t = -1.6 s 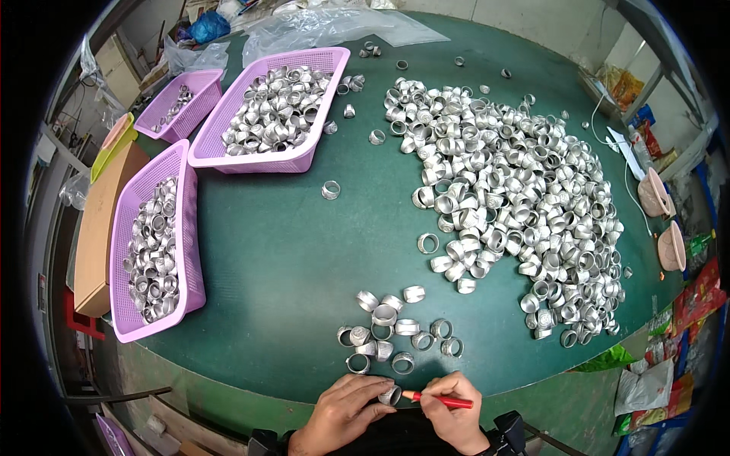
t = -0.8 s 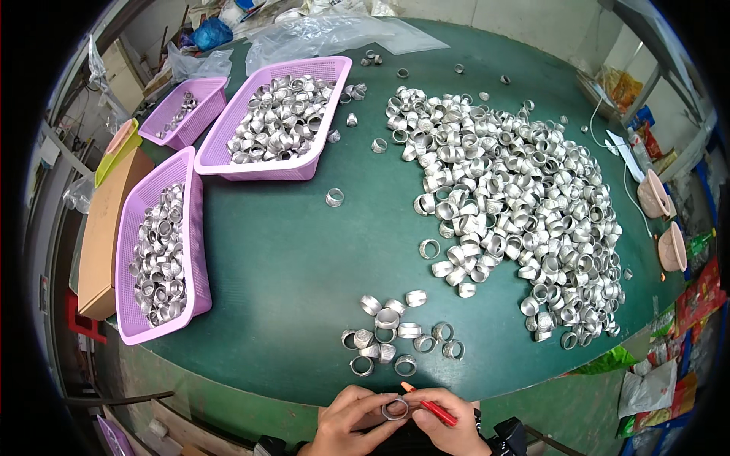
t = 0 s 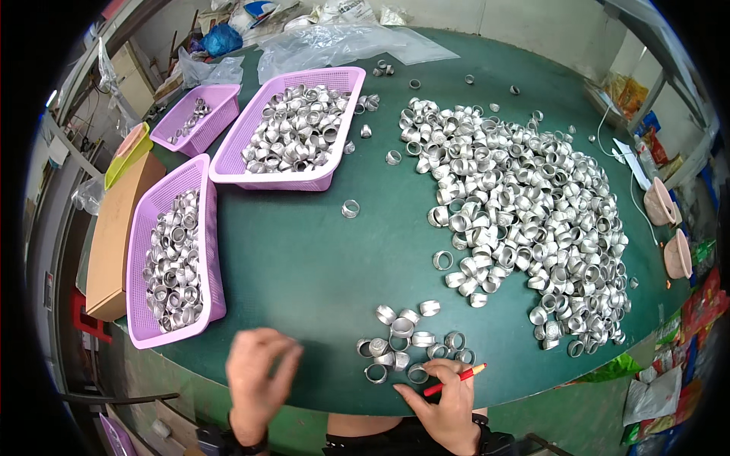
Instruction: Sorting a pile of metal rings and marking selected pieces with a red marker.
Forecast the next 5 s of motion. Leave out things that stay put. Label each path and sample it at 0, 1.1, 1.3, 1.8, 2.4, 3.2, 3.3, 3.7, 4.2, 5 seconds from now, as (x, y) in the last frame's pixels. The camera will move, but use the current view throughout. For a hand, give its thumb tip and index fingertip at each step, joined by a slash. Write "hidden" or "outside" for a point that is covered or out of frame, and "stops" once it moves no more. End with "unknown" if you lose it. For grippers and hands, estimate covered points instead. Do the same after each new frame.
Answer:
red marker: (453, 381) (470, 401) (461, 397) (474, 398) (456, 397) (478, 393) (465, 392) (441, 408) (437, 412) (425, 377)
silver metal ring: (375, 373) (400, 416) (402, 421) (390, 418) (381, 429) (379, 419) (371, 413) hidden hidden hidden
silver metal ring: (417, 374) (428, 415) (430, 416) (426, 413) (421, 422) (404, 415) (397, 412) (391, 397) (390, 397) hidden
left hand: (294, 354)/(287, 340) (389, 424)/(392, 398) (378, 416)/(404, 405) (393, 430)/(387, 402) (414, 442)/(406, 404) (406, 430)/(406, 399) (401, 427)/(396, 394) (393, 413)/(393, 389) (391, 412)/(391, 388) (327, 367)/(317, 358)
right hand: (402, 385)/(430, 369) (425, 426)/(445, 401) (448, 420)/(444, 396) (426, 424)/(444, 400) (435, 417)/(434, 410) (456, 413)/(462, 390) (456, 399)/(460, 380) (411, 408)/(423, 402) (409, 408)/(419, 401) (403, 372)/(414, 359)

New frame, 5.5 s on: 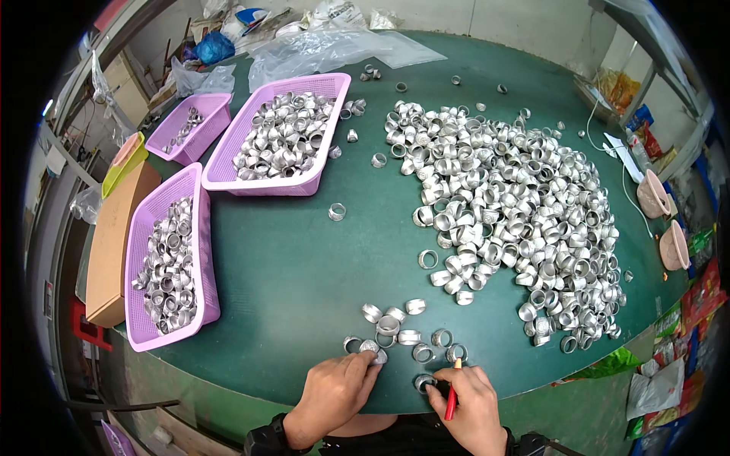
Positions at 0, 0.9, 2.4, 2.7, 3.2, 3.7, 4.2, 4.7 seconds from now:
red marker: (453, 391) (462, 415) (465, 419) (466, 415) (462, 405) (423, 344) (464, 392) (461, 417)
silver metal ring: (424, 383) (416, 407) (424, 420) (383, 436) hidden hidden hidden hidden
silver metal ring: (378, 357) (394, 406) (381, 420) (363, 420) hidden hidden hidden hidden
silver metal ring: (368, 348) (368, 348) (368, 348) (368, 348) (368, 348) (374, 356) (392, 402) (397, 414)
silver metal ring: (409, 337) (409, 337) (409, 337) (409, 337) (409, 337) (407, 338) (433, 382) (421, 416)
left hand: (378, 370)/(373, 358) (394, 423)/(381, 392) (393, 426)/(396, 407) (384, 423)/(388, 424) (211, 142)/(190, 111) (379, 371)/(374, 348) (398, 414)/(393, 392) (399, 418)/(395, 400)
right hand: (436, 388)/(444, 380) (418, 420)/(437, 405) (412, 431)/(438, 406) (418, 425)/(441, 404) (437, 402)/(439, 390) (408, 350)/(413, 334) (442, 391)/(450, 380) (424, 430)/(437, 414)

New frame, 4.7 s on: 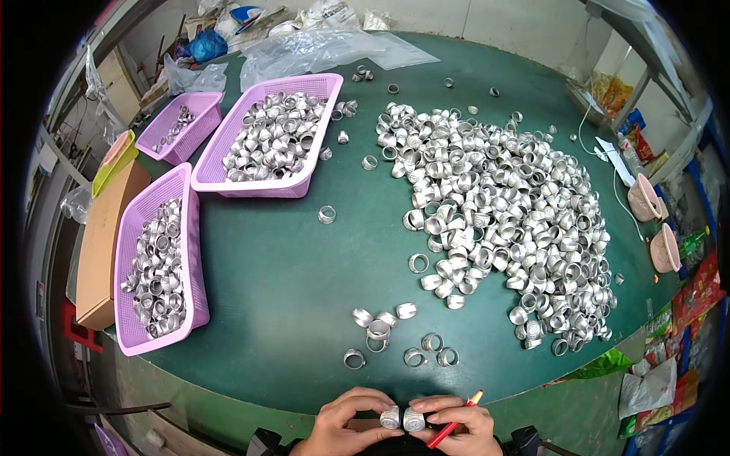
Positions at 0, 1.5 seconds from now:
left hand: (392, 422)/(387, 404) (412, 438)/(409, 405)
right hand: (417, 434)/(430, 418) (436, 411)/(419, 408)

